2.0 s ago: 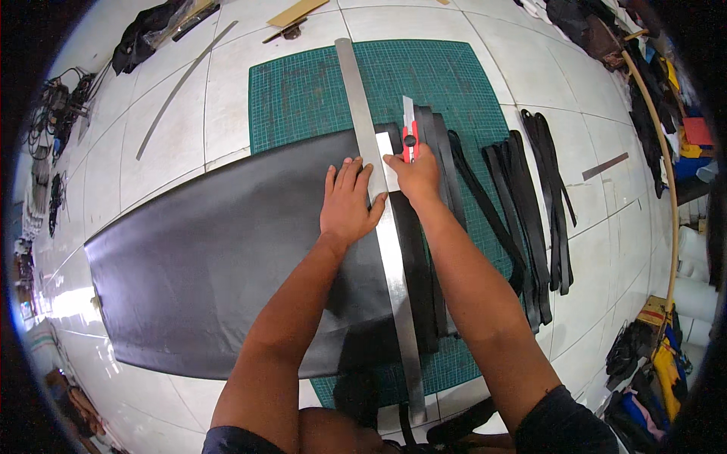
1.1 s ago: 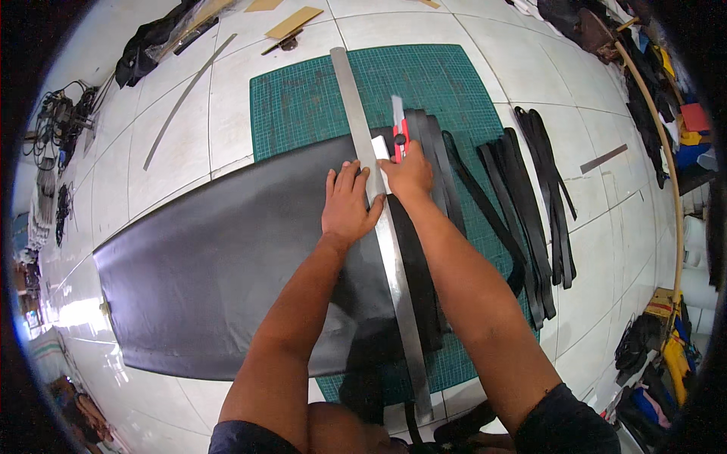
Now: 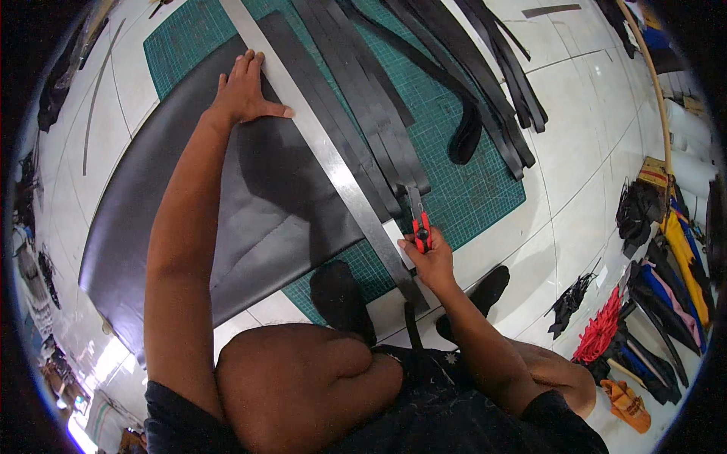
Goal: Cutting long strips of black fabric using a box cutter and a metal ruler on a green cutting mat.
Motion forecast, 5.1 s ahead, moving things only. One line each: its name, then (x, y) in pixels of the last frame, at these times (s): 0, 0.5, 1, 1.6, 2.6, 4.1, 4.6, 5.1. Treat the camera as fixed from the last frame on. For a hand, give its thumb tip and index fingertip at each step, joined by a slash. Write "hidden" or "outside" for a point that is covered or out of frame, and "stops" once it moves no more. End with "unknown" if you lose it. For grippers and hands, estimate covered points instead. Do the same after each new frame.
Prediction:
red box cutter: (421, 227) (422, 228) (427, 141) (271, 30) (418, 266) (342, 139) (399, 196) (275, 28)
long metal ruler: (327, 155) (327, 153) (316, 130) (313, 122) (326, 140) (321, 135) (317, 138) (317, 124)
small white rectangular spacer: (399, 244) (400, 243) (435, 234) stops
left hand: (287, 114)/(257, 53) (288, 116)/(257, 51) (293, 120)/(259, 53) (297, 122)/(269, 54) (297, 114)/(266, 47) (296, 119)/(262, 52) (293, 120)/(260, 52) (299, 122)/(270, 52)
right hand: (402, 243)/(413, 234) (403, 243)/(413, 235) (411, 160)/(426, 151) (268, 52)/(290, 37) (428, 291)/(434, 274) (352, 171)/(360, 152) (408, 225)/(417, 211) (273, 52)/(295, 35)

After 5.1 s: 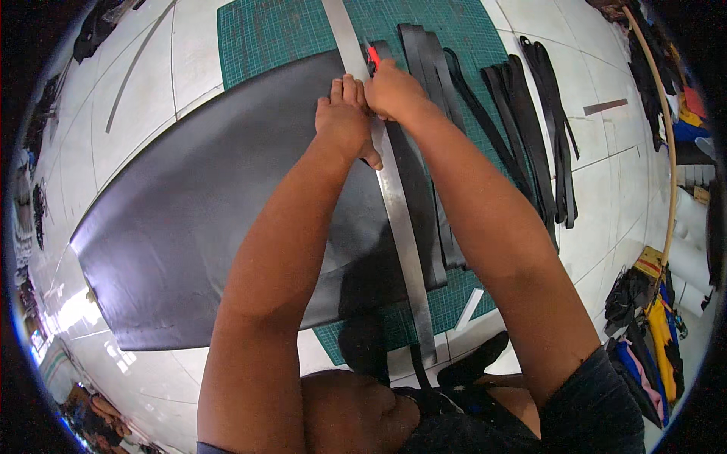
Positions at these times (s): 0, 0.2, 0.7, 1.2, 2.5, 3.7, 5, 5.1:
red box cutter: (373, 57) (372, 54) (416, 213) (466, 294) (411, 300) (468, 289) (391, 47) (384, 47)
long metal ruler: (389, 176) (391, 178) (389, 187) (383, 194) (372, 164) (374, 173) (371, 155) (368, 152)
small white rectangular spacer: (469, 309) (469, 309) (469, 309) (469, 309) (469, 309) (469, 309) (372, 85) (367, 84)
left hand: (371, 168)/(360, 82) (372, 169)/(362, 84) (365, 161)/(350, 77) (359, 157)/(346, 72) (363, 161)/(342, 88) (358, 154)/(339, 83) (368, 121)/(348, 90) (364, 120)/(345, 89)
right hand: (365, 84)/(388, 71) (364, 84)/(382, 69) (414, 249)/(424, 231) (447, 323)/(463, 311) (400, 317)/(416, 300) (440, 300)/(460, 294) (371, 68)/(388, 68) (364, 71)/(382, 69)

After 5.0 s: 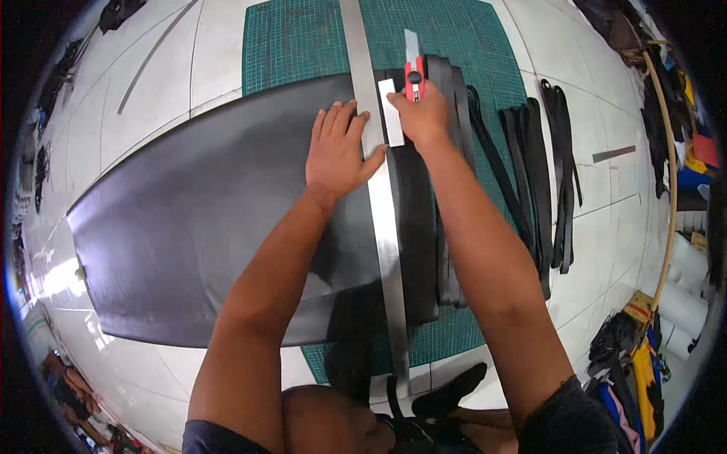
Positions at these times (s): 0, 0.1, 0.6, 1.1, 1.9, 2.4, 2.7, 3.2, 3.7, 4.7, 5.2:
red box cutter: (413, 74) (407, 73) (406, 77) (393, 73) (464, 295) (434, 322) (432, 320) (430, 319) (474, 257) (382, 101) (405, 313)
long metal ruler: (379, 182) (376, 178) (377, 174) (375, 179) (377, 220) (375, 229) (374, 228) (375, 226) (379, 212) (381, 211) (376, 228)
small white rectangular spacer: (391, 112) (385, 108) (392, 104) (394, 103) (443, 336) (419, 352) (420, 351) (420, 350) (448, 343) stops
left hand: (381, 146)/(365, 112) (377, 145)/(362, 111) (374, 147)/(363, 113) (372, 146)/(361, 113) (374, 144)/(357, 97) (349, 178)/(355, 95) (351, 179)/(355, 95) (353, 181)/(355, 94) (360, 189)/(359, 98) (365, 199)/(364, 107) (357, 189)/(356, 98)
right hand: (392, 93)/(407, 94) (384, 95)/(401, 94) (384, 96)/(399, 96) (376, 103)/(402, 92) (431, 308)/(445, 300) (410, 330)/(421, 324) (411, 328)/(422, 322) (411, 328)/(422, 320) (454, 272)/(462, 267) (378, 129)/(395, 117) (404, 343)/(416, 328)

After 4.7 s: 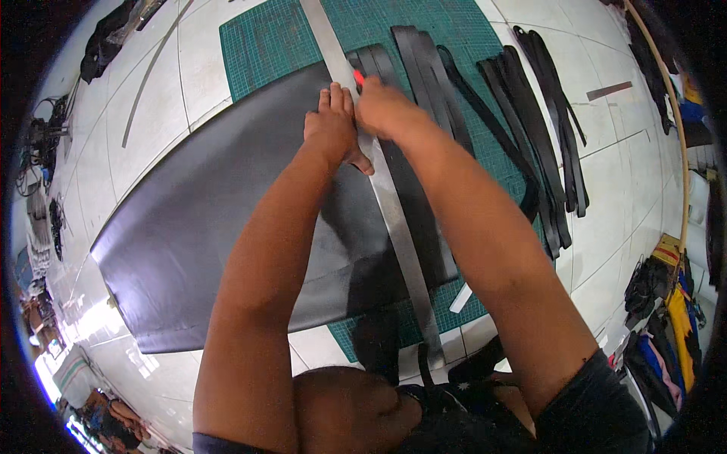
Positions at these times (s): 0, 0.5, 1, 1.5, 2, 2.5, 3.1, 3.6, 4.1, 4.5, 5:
red box cutter: (359, 79) (424, 279) (448, 260) (352, 62) (377, 111) (449, 325) (360, 58) (362, 86) (403, 186) (433, 300) (453, 324)
long metal ruler: (382, 182) (381, 200) (382, 193) (381, 185) (388, 191) (388, 194) (384, 184) (384, 187) (387, 192) (382, 197) (376, 191)
left hand: (364, 173)/(345, 88) (356, 166)/(335, 83) (358, 166)/(337, 85) (359, 174)/(342, 89) (362, 168)/(342, 85) (362, 161)/(341, 80) (364, 174)/(345, 88) (363, 171)/(342, 88) (362, 169)/(341, 83) (354, 162)/(337, 80) (365, 140)/(334, 73)
right hand: (360, 105)/(376, 92) (428, 309)/(438, 293) (448, 283)/(457, 272) (347, 90)/(367, 76) (379, 145)/(390, 127) (454, 342)/(463, 331) (357, 88)/(374, 77) (367, 118)/(377, 103) (406, 219)/(418, 206) (437, 324)/(445, 311) (446, 342)/(458, 332)

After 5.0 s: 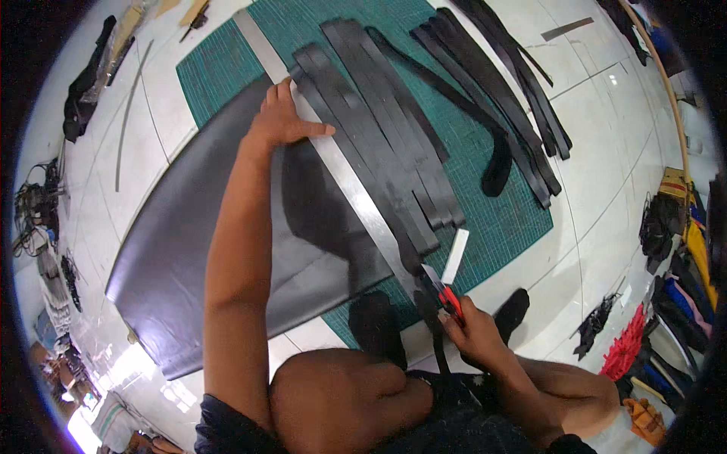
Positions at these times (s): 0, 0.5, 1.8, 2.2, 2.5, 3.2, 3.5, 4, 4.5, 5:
red box cutter: (448, 297) (460, 287) (408, 296) (405, 288) (449, 268) (556, 250) (552, 250) (552, 249) (550, 257) (553, 258)
long metal ruler: (345, 179) (330, 159) (323, 162) (316, 162) (321, 175) (347, 193) (346, 197) (351, 161) stops
left hand: (322, 134)/(282, 81) (297, 61)/(288, 57) (286, 95)/(264, 78) (284, 103)/(261, 84) (281, 103)/(259, 84) (312, 74)/(300, 57) (291, 89)/(272, 74) (374, 38)/(347, 32) (350, 35)/(335, 29) (339, 31)/(321, 20)
right hand: (443, 318)/(455, 305) (450, 304)/(458, 295) (404, 308)/(416, 288) (401, 308)/(414, 288) (438, 283)/(453, 267) (549, 259)/(559, 248) (542, 254)/(552, 248) (546, 257)/(557, 247) (545, 260)/(553, 253) (547, 260)/(555, 253)

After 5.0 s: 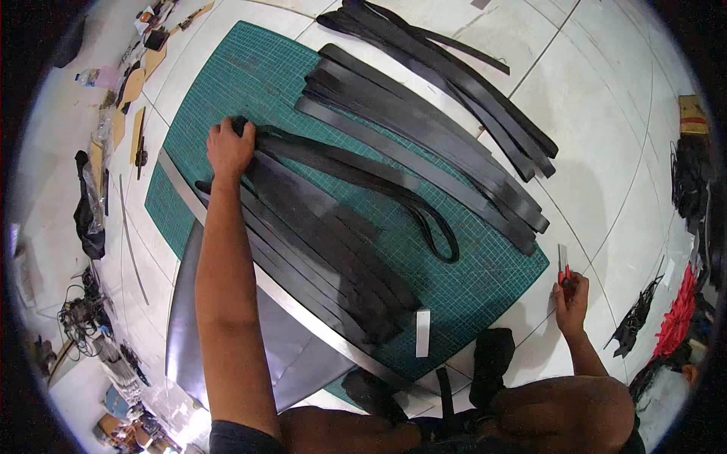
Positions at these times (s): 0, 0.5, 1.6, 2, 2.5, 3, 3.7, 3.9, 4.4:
bundle of black fabric strips with a looped strip: (333, 204) (327, 202) (522, 124) (423, 135) (426, 144) (427, 141) (442, 126) (439, 120) (456, 104)
bundle of flat black fabric strips: (427, 140) (427, 140) (427, 140) (427, 140) (446, 178) (448, 126) (459, 108) (457, 106) (468, 90)
narrow bundle of black fabric strips: (449, 74) (449, 74) (449, 74) (449, 74) (448, 72) (436, 70) (464, 84) (469, 82) (483, 72)
left hand: (248, 124)/(230, 118) (237, 125)/(224, 124) outside (321, 57)/(296, 59) (366, 100)/(331, 122) (375, 99)/(321, 120) (433, 91)/(393, 104) (421, 90)/(398, 97) (235, 247)/(221, 227)
right hand: (557, 286)/(568, 273) (554, 283)/(566, 269) (584, 168)/(525, 202) (484, 197)/(497, 172) (502, 155)/(518, 122) (446, 95)/(461, 62) (497, 118)/(495, 103) (508, 112)/(507, 91) (472, 211)/(467, 194)

